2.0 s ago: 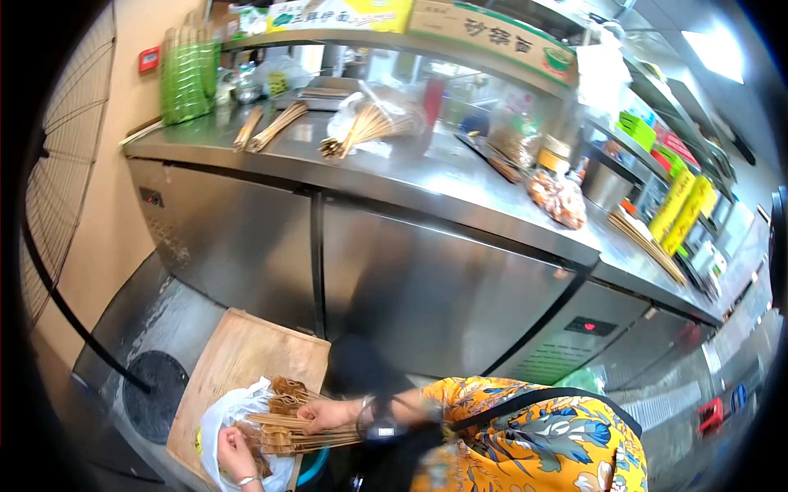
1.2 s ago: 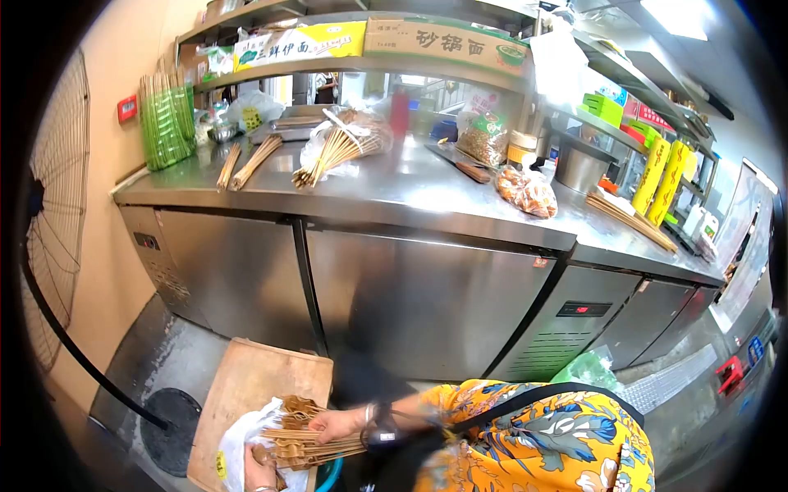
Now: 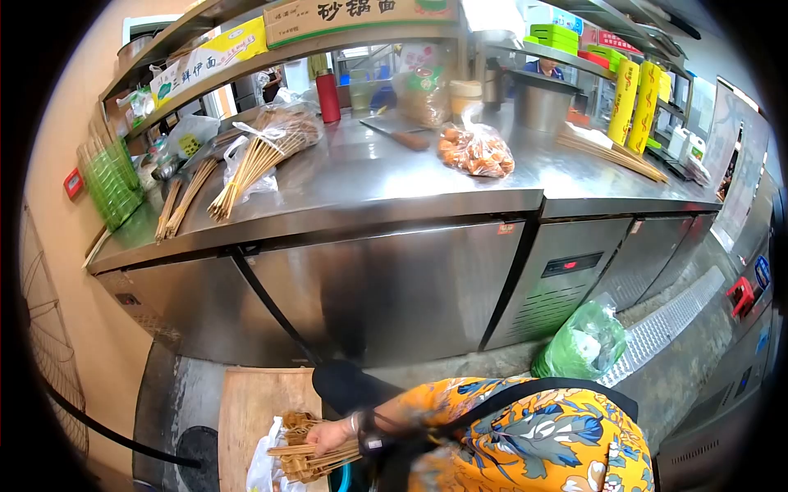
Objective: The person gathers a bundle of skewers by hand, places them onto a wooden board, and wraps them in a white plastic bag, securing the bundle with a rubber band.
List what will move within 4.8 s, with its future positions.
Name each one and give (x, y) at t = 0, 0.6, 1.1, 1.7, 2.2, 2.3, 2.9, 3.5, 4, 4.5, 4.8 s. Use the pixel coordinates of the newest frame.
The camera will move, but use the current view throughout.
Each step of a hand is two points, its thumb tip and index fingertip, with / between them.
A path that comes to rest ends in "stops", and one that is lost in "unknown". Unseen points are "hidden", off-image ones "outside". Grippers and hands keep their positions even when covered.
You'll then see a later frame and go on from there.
white plastic bag: (266, 465) (274, 484) (274, 486) (270, 487) (273, 488) (273, 485) (268, 483) stops
left hand: (292, 489)/(273, 474) outside (252, 488)/(252, 488) (250, 485)/(248, 484) (267, 486)/(257, 483) (264, 484)/(255, 481) (257, 487)/(255, 486) (258, 488)/(254, 485) (270, 489)/(258, 486) (254, 485)/(253, 484) (253, 485)/(254, 486)

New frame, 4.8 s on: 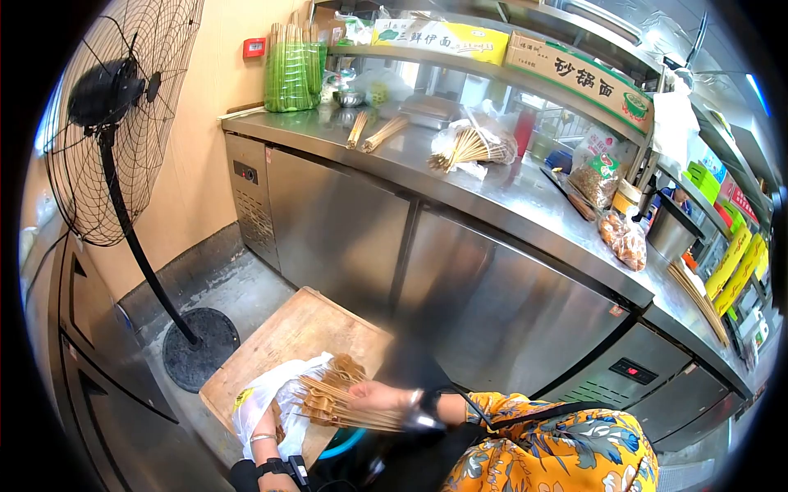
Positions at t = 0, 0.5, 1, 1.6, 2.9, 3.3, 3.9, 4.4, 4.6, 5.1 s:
bundle of bamboo skewers: (342, 403) (343, 402) (343, 403) (344, 402) (347, 403) (353, 405) (348, 409) (358, 410) (348, 418) (334, 421)
left hand: (264, 394)/(261, 395) (272, 395)/(265, 392) (274, 398)/(265, 394) (270, 398)/(266, 394) (291, 421)/(286, 407) (294, 404)/(291, 395) (282, 396)/(280, 390) (305, 400)/(307, 396) (304, 409)/(309, 406) (275, 417)/(266, 410)
right hand: (348, 408)/(349, 408) (348, 407)/(349, 408) (348, 407)/(345, 408) (348, 408)/(350, 409) (347, 408)/(351, 408) (352, 403)/(350, 406) (349, 411)/(348, 413) (347, 404)/(351, 412) (346, 419)/(352, 423) (349, 429)/(350, 432)

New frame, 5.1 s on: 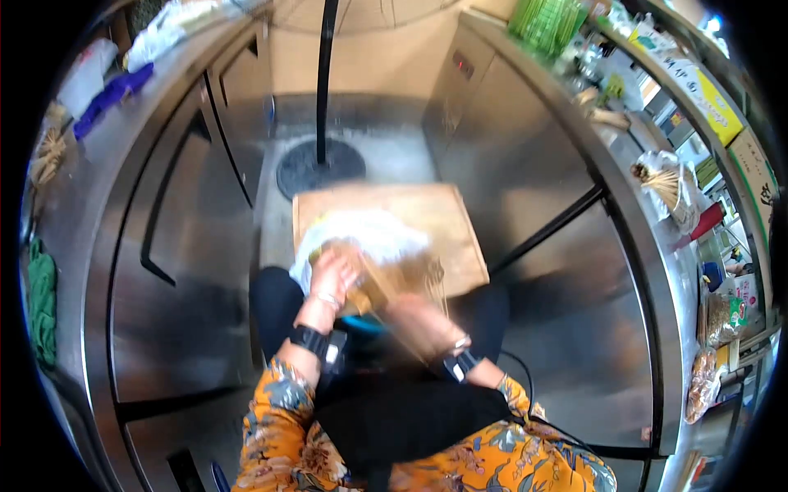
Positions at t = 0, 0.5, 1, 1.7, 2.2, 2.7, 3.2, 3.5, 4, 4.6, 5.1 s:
bundle of bamboo skewers: (389, 298) (394, 296) (394, 297) (396, 298) (402, 295) (402, 297) (398, 297) (400, 296) stops
left hand: (345, 257)/(342, 247) (344, 253)/(344, 247) (340, 248)/(339, 244) (347, 254)/(338, 245) (344, 253)/(343, 249) (358, 264)/(355, 254) (353, 258)/(352, 251) (362, 255)/(363, 249) (378, 273)/(375, 261) (377, 271)/(370, 275) (380, 280)/(370, 283)
right hand: (394, 314)/(392, 318) (393, 304)/(388, 304) (392, 303)/(390, 309) (394, 302)/(395, 308) (393, 306)/(399, 311) (395, 309)/(401, 314) (394, 306)/(394, 310) (393, 305)/(393, 308) (397, 303)/(397, 307) (398, 303)/(395, 305) (400, 298)/(397, 300)

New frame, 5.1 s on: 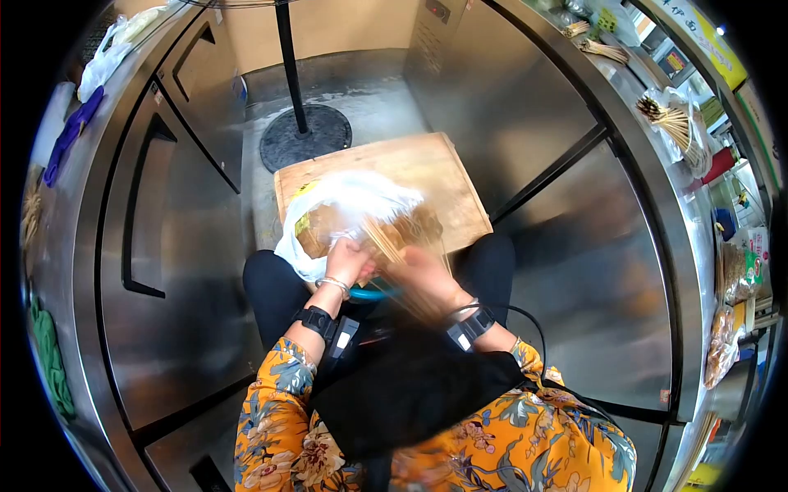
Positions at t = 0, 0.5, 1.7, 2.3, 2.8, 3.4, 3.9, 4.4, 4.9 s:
left hand: (372, 247)/(362, 252) (313, 230)/(312, 223) (325, 234)/(328, 229) (333, 231)/(337, 230) (338, 226)/(335, 224) (338, 236)/(340, 235) (342, 232)/(343, 225) (358, 246)/(354, 245) (349, 211)/(349, 206)

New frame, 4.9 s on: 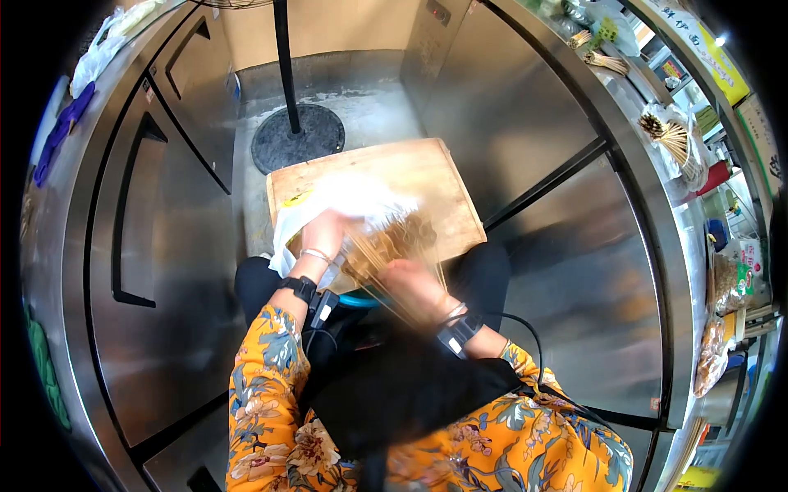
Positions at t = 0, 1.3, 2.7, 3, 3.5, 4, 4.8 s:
left hand: (344, 218)/(344, 213) (326, 234)/(329, 226) (330, 222)/(330, 214) (339, 233)/(339, 225) (336, 225)/(335, 224) (342, 229)/(343, 227) (359, 244)/(357, 229)

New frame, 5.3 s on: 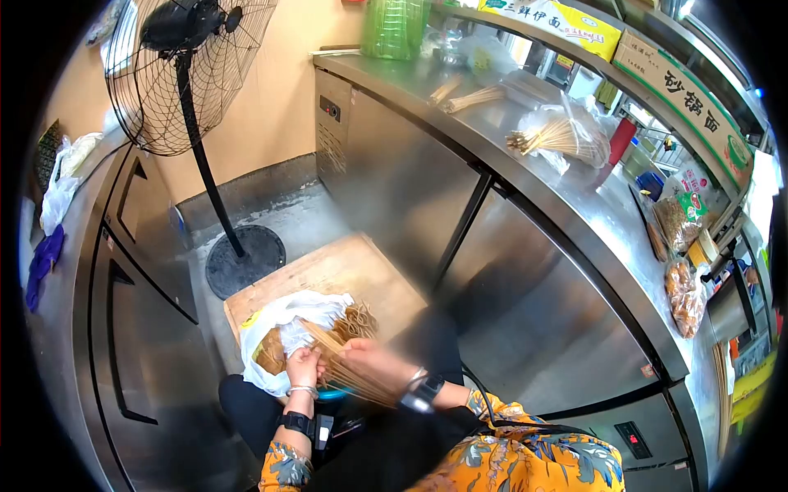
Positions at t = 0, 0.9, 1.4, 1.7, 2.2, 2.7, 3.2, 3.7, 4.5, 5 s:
left hand: (316, 349)/(315, 355) (282, 356)/(275, 346) (271, 343)/(265, 342) (283, 346)/(280, 340) (283, 344)/(277, 337) (282, 339)/(275, 332) (290, 343)/(284, 335) (288, 340)/(285, 337) (286, 345)/(285, 339) (310, 352)/(306, 348)
right hand: (341, 355)/(343, 358) (334, 368)/(341, 371) stops

